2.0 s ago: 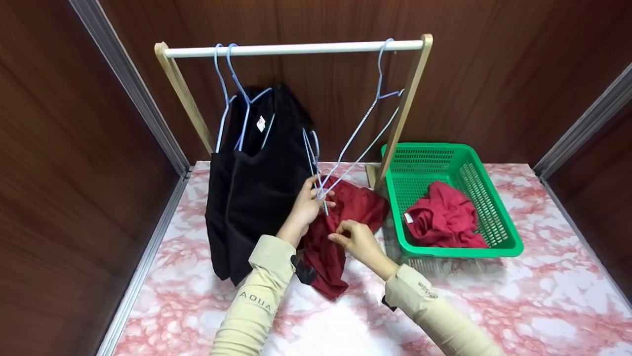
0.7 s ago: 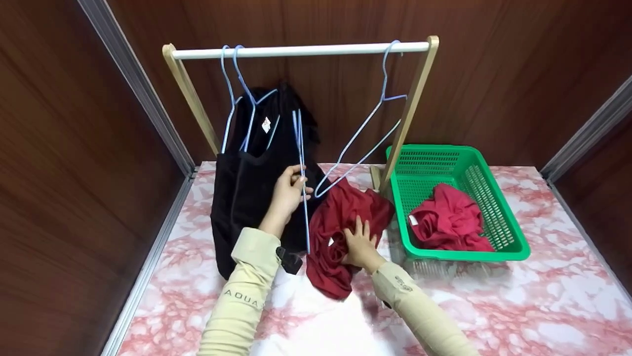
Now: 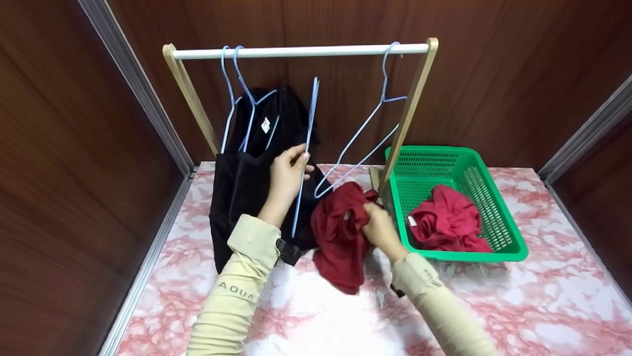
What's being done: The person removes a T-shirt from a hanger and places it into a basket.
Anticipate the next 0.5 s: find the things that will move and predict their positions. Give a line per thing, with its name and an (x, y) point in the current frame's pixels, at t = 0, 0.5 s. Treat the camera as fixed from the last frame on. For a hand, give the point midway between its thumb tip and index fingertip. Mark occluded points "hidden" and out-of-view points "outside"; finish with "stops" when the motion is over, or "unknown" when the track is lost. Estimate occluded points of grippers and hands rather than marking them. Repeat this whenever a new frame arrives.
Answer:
dark red T-shirt: (343, 231) (381, 206)
blue wire hanger: (306, 153) (315, 133)
left hand: (312, 146) (318, 123)
right hand: (368, 216) (409, 182)

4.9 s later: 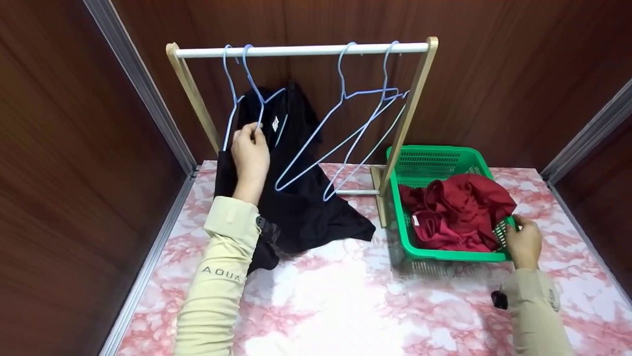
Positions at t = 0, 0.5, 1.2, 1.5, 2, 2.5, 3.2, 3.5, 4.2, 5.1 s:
black T-shirt: (286, 193) (293, 187) (295, 188) (292, 194) (291, 201) (294, 206) (298, 210) stops
blue wire hanger: (267, 121) (273, 112) (273, 130) (268, 145) (273, 165) (277, 176) (284, 187) stops
left hand: (265, 123) (267, 118) (269, 139) (267, 152) (271, 167) (275, 177) (283, 188) (284, 189) (284, 187) (282, 182)

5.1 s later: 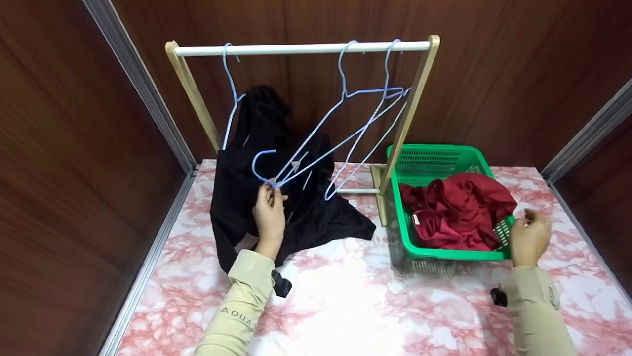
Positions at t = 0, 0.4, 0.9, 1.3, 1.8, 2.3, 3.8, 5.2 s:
black T-shirt: (301, 210) (304, 210) (307, 210) (312, 210) (317, 209) (319, 210) (320, 207) (322, 212)
blue wire hanger: (285, 188) (288, 189) (295, 193) (301, 196) (303, 196) (307, 199) (305, 187) (312, 184)
left hand: (283, 181) (286, 182) (291, 187) (291, 188) (293, 190) (299, 190) (287, 184) (296, 185)
right hand: (529, 210) (502, 181) (412, 175) (369, 182) (348, 180) (352, 181) (391, 162) (357, 186)

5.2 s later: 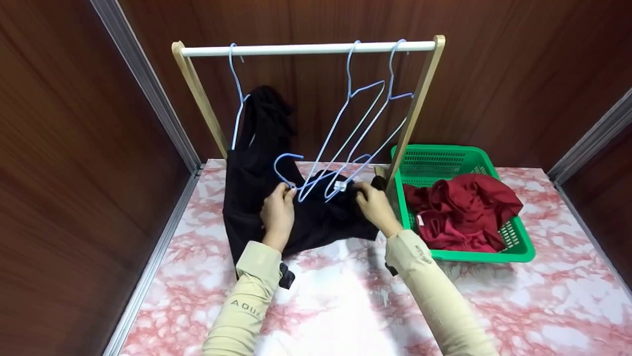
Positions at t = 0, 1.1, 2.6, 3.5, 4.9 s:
black T-shirt: (326, 212) (318, 238) (318, 242) (319, 241) (321, 236)
blue wire hanger: (316, 184) (312, 179) (298, 166) (289, 159) (289, 179)
left hand: (300, 185) (318, 187) (314, 177) (298, 164) (291, 166)
right hand: (361, 186) (320, 206) (329, 219) (333, 239) (334, 242)

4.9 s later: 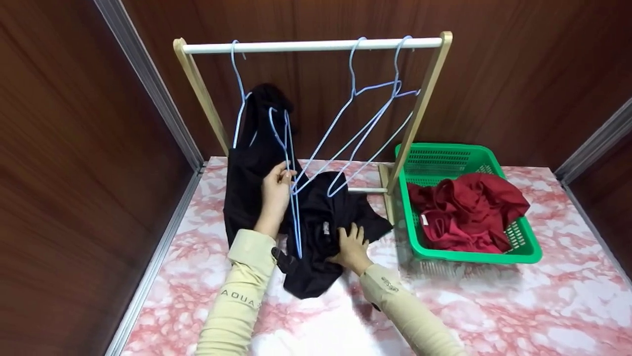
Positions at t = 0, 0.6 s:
right hand: (337, 241) (349, 235)

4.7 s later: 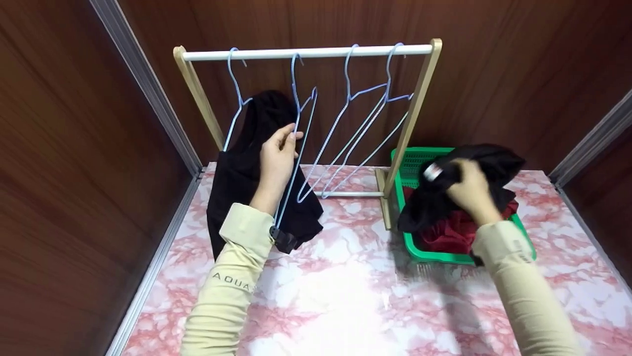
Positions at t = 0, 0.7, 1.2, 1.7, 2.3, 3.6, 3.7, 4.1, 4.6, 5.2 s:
black T-shirt: (454, 183) (453, 195) stops
blue wire hanger: (299, 148) (303, 143) (302, 135) (300, 145) stops
left hand: (299, 126) (300, 128) (301, 118) (302, 121) (302, 123) (287, 127) (282, 127) (253, 116) (241, 123) (242, 123)
right hand: (455, 169) (430, 211) (422, 216) (440, 193) (533, 195) (518, 215) stops

